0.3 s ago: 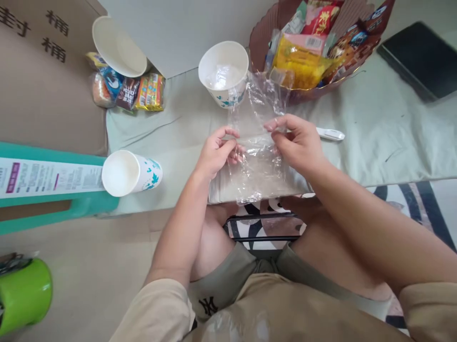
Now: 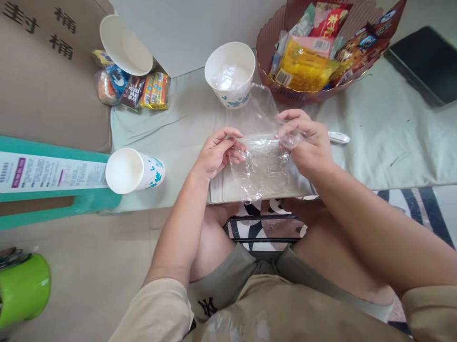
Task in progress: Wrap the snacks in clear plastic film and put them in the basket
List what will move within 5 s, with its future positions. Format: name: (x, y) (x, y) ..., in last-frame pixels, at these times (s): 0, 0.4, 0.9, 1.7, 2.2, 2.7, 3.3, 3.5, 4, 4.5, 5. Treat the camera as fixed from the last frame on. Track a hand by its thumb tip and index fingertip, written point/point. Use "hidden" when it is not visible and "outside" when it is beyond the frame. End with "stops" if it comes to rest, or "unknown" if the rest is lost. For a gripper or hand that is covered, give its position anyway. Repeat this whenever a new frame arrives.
clear plastic film: (262, 147) (263, 155) (255, 155) (263, 151) (251, 147) (249, 138) (259, 148) (252, 144) (255, 142) (256, 150) (255, 156)
left hand: (237, 138)/(239, 138) (238, 143)/(238, 148) (226, 139)/(233, 142) (243, 148)/(244, 135) (223, 124)/(226, 142) (234, 148)/(227, 131) (252, 160)/(244, 132) (247, 158)/(233, 126) (241, 143)/(234, 125) (239, 140)/(240, 134) (225, 127)/(232, 148)
right hand: (274, 134)/(274, 139) (269, 140)/(273, 138) (266, 146)/(269, 145) (273, 144)/(275, 149) (281, 137)/(278, 140) (284, 127)/(280, 106) (263, 147)/(273, 109) (259, 154)/(262, 136) (258, 145)/(259, 143) (262, 149)/(259, 144) (272, 144)/(267, 153)

